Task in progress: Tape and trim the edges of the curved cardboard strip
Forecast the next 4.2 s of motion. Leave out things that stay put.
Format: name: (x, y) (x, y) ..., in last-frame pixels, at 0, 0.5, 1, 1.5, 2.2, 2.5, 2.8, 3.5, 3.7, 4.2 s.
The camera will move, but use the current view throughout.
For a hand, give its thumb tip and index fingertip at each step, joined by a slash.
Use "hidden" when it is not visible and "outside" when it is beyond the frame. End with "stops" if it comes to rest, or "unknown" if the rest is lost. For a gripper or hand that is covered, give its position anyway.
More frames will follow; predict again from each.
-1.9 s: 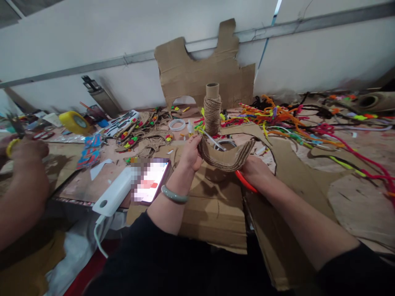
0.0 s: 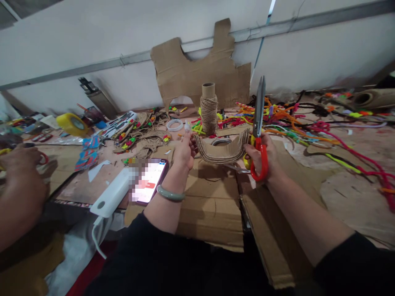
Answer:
curved cardboard strip edged with twine: (221, 154) (221, 151) (221, 148) (216, 146) (207, 127) (204, 125) (176, 117) (156, 113) (159, 112) (161, 111)
scissors with red and yellow handles: (257, 140) (259, 139) (271, 135) (262, 140) (247, 143) (243, 146) (238, 151) (230, 160) stops
left hand: (190, 129)/(196, 135) (198, 129)/(200, 137) (217, 146)/(215, 147) (212, 136)/(212, 139) (233, 149)/(231, 147) (229, 149)/(226, 144) (206, 136)/(205, 138) (190, 129)/(188, 131) stops
right hand: (243, 145)/(250, 134) (243, 144)/(249, 133) (251, 138)/(258, 131) (243, 142)/(248, 131) (231, 149)/(236, 139) (228, 152)/(233, 141) unknown

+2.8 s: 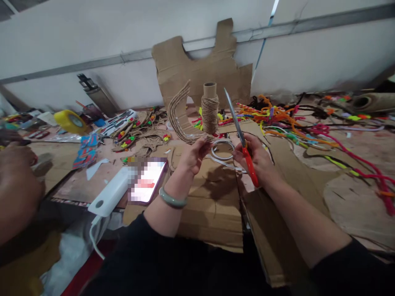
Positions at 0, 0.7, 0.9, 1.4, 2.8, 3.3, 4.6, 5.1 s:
curved cardboard strip edged with twine: (177, 117) (157, 112) (160, 111) (162, 110) (154, 105) (189, 114) (223, 122) (233, 137)
scissors with red and yellow handles: (240, 151) (231, 161) (231, 160) (232, 162) (228, 163) (216, 176) (218, 181) (218, 181)
left hand: (207, 136)/(206, 138) (190, 129)/(189, 131) (190, 129)/(188, 132) (189, 130)/(187, 132) (188, 128)/(187, 133) (209, 136)/(205, 138) (224, 146)/(221, 150) (229, 148)/(224, 153)

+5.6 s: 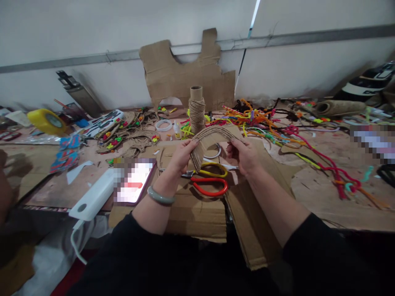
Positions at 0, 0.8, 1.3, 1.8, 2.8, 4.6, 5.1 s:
curved cardboard strip edged with twine: (213, 134) (207, 129) (212, 129) (210, 138) (210, 149) (212, 150) (207, 138)
left hand: (202, 140)/(198, 145) (193, 134)/(190, 140) (197, 136)/(192, 142) (198, 139)/(193, 143) (199, 141)/(197, 145) (206, 147)/(203, 153) (196, 137)/(193, 142)
right hand: (227, 137)/(230, 145) (224, 142)/(227, 147) (229, 137)/(231, 144) (225, 143)/(227, 144) (220, 149)/(221, 151) (221, 145)/(223, 150) (219, 142)/(225, 152)

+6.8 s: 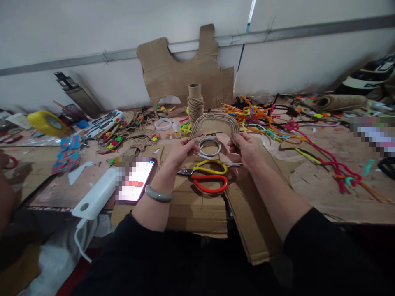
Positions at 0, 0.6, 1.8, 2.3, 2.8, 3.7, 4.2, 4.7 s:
curved cardboard strip edged with twine: (214, 122) (215, 120) (209, 131) (207, 132) (198, 134) (208, 173) (204, 192) (204, 191)
left hand: (200, 138)/(196, 145) (201, 143)/(200, 141) (193, 133)/(190, 138) (193, 133)/(192, 138) (178, 132)/(178, 135) (186, 165)/(185, 169) (190, 177)/(187, 179) unknown
right hand: (230, 132)/(233, 140) (231, 131)/(235, 138) (219, 146)/(222, 145) (216, 150)/(220, 152) (218, 142)/(222, 147) (205, 165)/(207, 168) (203, 175)/(202, 176) (201, 173)/(205, 177)

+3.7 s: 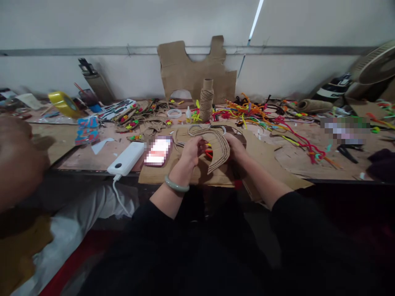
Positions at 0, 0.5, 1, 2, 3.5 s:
curved cardboard strip edged with twine: (219, 144) (215, 158) stops
left hand: (203, 137)/(202, 140) (205, 146)/(203, 148) unknown

